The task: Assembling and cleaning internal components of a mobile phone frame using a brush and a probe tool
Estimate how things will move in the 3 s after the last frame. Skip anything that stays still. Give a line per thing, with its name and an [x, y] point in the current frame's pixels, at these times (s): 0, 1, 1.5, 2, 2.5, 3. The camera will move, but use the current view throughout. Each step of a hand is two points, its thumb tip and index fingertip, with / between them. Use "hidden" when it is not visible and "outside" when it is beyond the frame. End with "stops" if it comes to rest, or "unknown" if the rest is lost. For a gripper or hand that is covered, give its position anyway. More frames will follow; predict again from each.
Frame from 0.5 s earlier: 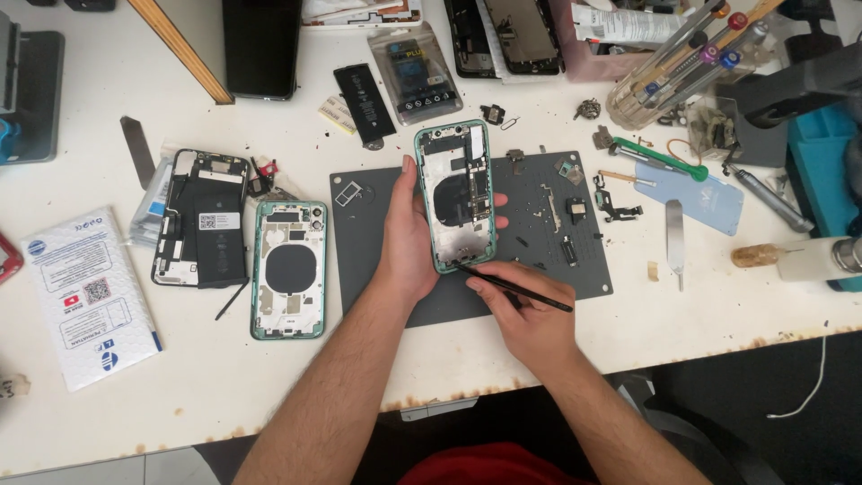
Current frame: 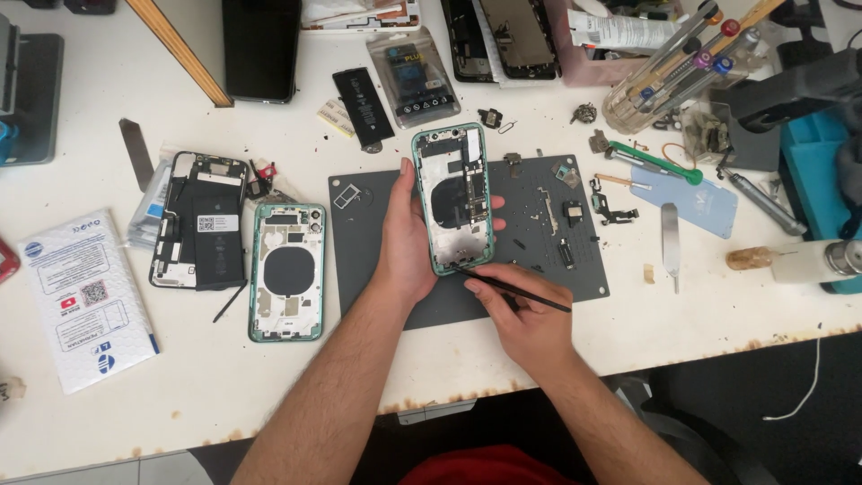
thin black tweezers: [512, 288] [511, 293] [515, 291] [563, 282] [576, 269] [570, 267]
right hand: [471, 283]/[477, 271] [471, 281]/[474, 274] [475, 280]/[479, 272] [520, 274]/[524, 268] [535, 267]/[540, 260] [530, 267]/[536, 256]

